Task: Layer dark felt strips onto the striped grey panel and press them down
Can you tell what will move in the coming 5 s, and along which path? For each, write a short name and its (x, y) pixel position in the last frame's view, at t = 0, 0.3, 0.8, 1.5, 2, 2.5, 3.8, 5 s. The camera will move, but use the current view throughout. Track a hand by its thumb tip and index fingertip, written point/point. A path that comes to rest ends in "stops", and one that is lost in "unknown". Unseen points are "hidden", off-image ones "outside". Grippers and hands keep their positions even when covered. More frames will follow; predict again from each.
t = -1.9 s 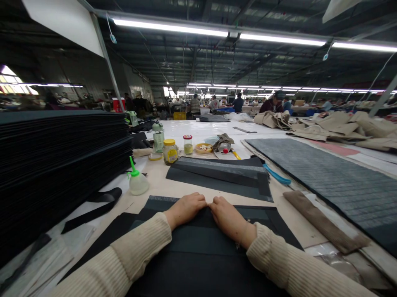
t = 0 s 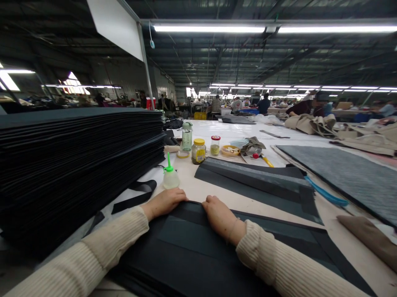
dark grey-green striped fabric strip: (233, 246) (238, 235) (235, 241) (246, 238) (255, 241) (247, 240) (240, 239) (242, 239)
left hand: (182, 199)/(189, 203) (183, 202)/(188, 205) (170, 196)/(176, 198) (189, 197)/(190, 197) (191, 201)/(193, 191) (194, 198)/(195, 197) (196, 197)/(197, 195) (201, 194)/(198, 193)
right hand: (207, 208)/(202, 211) (195, 205)/(191, 209) (196, 206)/(195, 203) (244, 212)/(239, 208) (200, 198)/(198, 199) (197, 194)/(197, 196) (204, 201)/(202, 200) (202, 199)/(202, 199)

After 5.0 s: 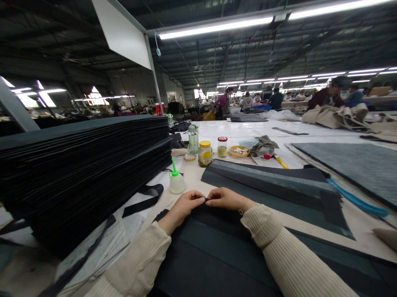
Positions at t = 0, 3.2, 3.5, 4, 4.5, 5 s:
dark grey-green striped fabric strip: (251, 250) outside hidden hidden hidden hidden
dark grey-green striped fabric strip: (267, 191) (267, 191) (267, 191) (267, 191) (269, 183) (234, 145)
left hand: (206, 200)/(204, 198) (120, 267)/(134, 262) (196, 234)/(203, 230) (310, 228)/(315, 220) (317, 211)/(318, 214) (236, 134)/(241, 131)

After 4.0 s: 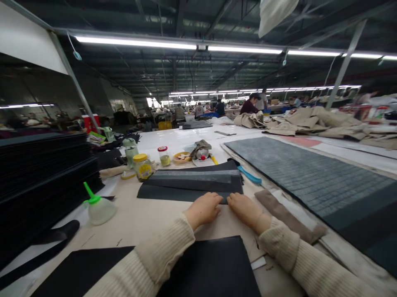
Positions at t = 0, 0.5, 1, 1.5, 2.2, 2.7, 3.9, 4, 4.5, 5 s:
dark grey-green striped fabric strip: (191, 184) (194, 183) (165, 155) (169, 139) (189, 244) (187, 240) (185, 245) (184, 245) (178, 247) (177, 247)
left hand: (218, 211)/(223, 203) (226, 195)/(227, 197) (154, 146)/(158, 143) (183, 129)/(184, 131) (235, 216)/(241, 208) (241, 205)/(245, 207) (230, 211)/(234, 214) (232, 213)/(235, 216) (217, 214)/(221, 216) (205, 216)/(210, 218)
right hand: (234, 203)/(230, 206) (249, 186)/(244, 182) (235, 199)/(230, 193) (237, 191)/(232, 192) (249, 215)/(245, 200) (251, 216)/(248, 218) (250, 217)/(237, 209) (248, 218)/(237, 214) (239, 217)/(233, 218) (226, 218)/(224, 221)

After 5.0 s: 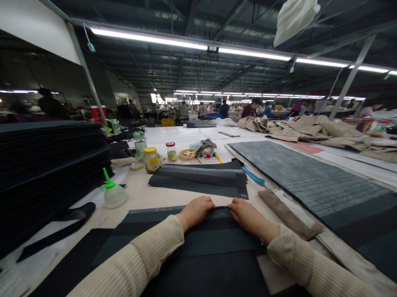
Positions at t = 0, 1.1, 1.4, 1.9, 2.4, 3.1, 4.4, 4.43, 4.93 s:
dark grey-green striped fabric strip: (185, 233) (177, 237) (179, 238) (176, 240) (177, 242) (182, 241) (183, 243) (183, 244) (171, 235)
left hand: (211, 208)/(216, 210) (182, 212)/(188, 214) (181, 213)/(184, 216) (167, 214)/(171, 217) (155, 217)/(158, 219) (129, 219)/(135, 221) (126, 219)/(130, 222) (126, 219)/(130, 222) (129, 213)/(132, 215)
right hand: (231, 210)/(228, 213) (199, 216)/(198, 217) (191, 216)/(190, 218) (180, 216)/(180, 221) (168, 218)/(166, 222) (155, 219)/(152, 224) (142, 218)/(138, 214) (144, 220)/(141, 216) (184, 216)/(183, 215)

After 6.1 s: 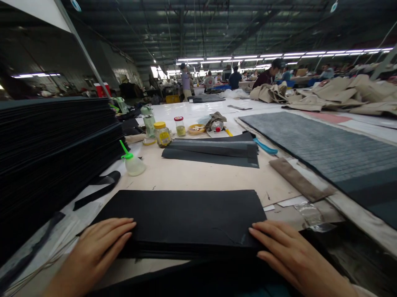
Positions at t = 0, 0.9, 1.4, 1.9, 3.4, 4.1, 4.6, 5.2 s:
dark grey-green striped fabric strip: (211, 152) (211, 152) (211, 152) (210, 150) (223, 187) (207, 190) stops
left hand: (124, 241)/(137, 228) (205, 248)/(216, 240) (232, 182)/(235, 179) (239, 163)/(241, 165) (261, 170)/(260, 173) (256, 170)/(259, 165) (258, 167)/(261, 170) (258, 168)/(262, 168)
right hand: (261, 256)/(248, 232) (329, 296)/outside (251, 155)/(253, 162) (265, 144)/(258, 151) unknown

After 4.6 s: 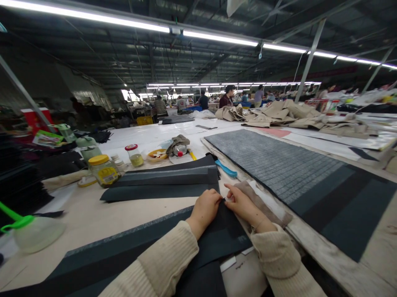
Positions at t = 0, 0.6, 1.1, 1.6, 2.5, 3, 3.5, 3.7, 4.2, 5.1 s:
dark grey-green striped fabric strip: (160, 247) (160, 247) (154, 254) (152, 256) (159, 242) (160, 239) (167, 236) (167, 236) (164, 237) (163, 243)
left hand: (219, 200)/(223, 202) (219, 202)/(224, 200) (206, 206)/(210, 209) (197, 210)/(201, 212) (193, 204)/(198, 206) (182, 210)/(186, 212) (167, 214)/(174, 216) (166, 215)/(173, 217) (151, 221)/(157, 223) (120, 232)/(128, 232)
right hand: (228, 203)/(223, 186) (227, 206)/(216, 190) (224, 208)/(214, 205) (215, 210)/(211, 211) (212, 205)/(203, 205) (197, 209)/(196, 211) (184, 215)/(186, 215) (176, 216)/(177, 218) (161, 221)/(162, 222) (134, 230)/(134, 233)

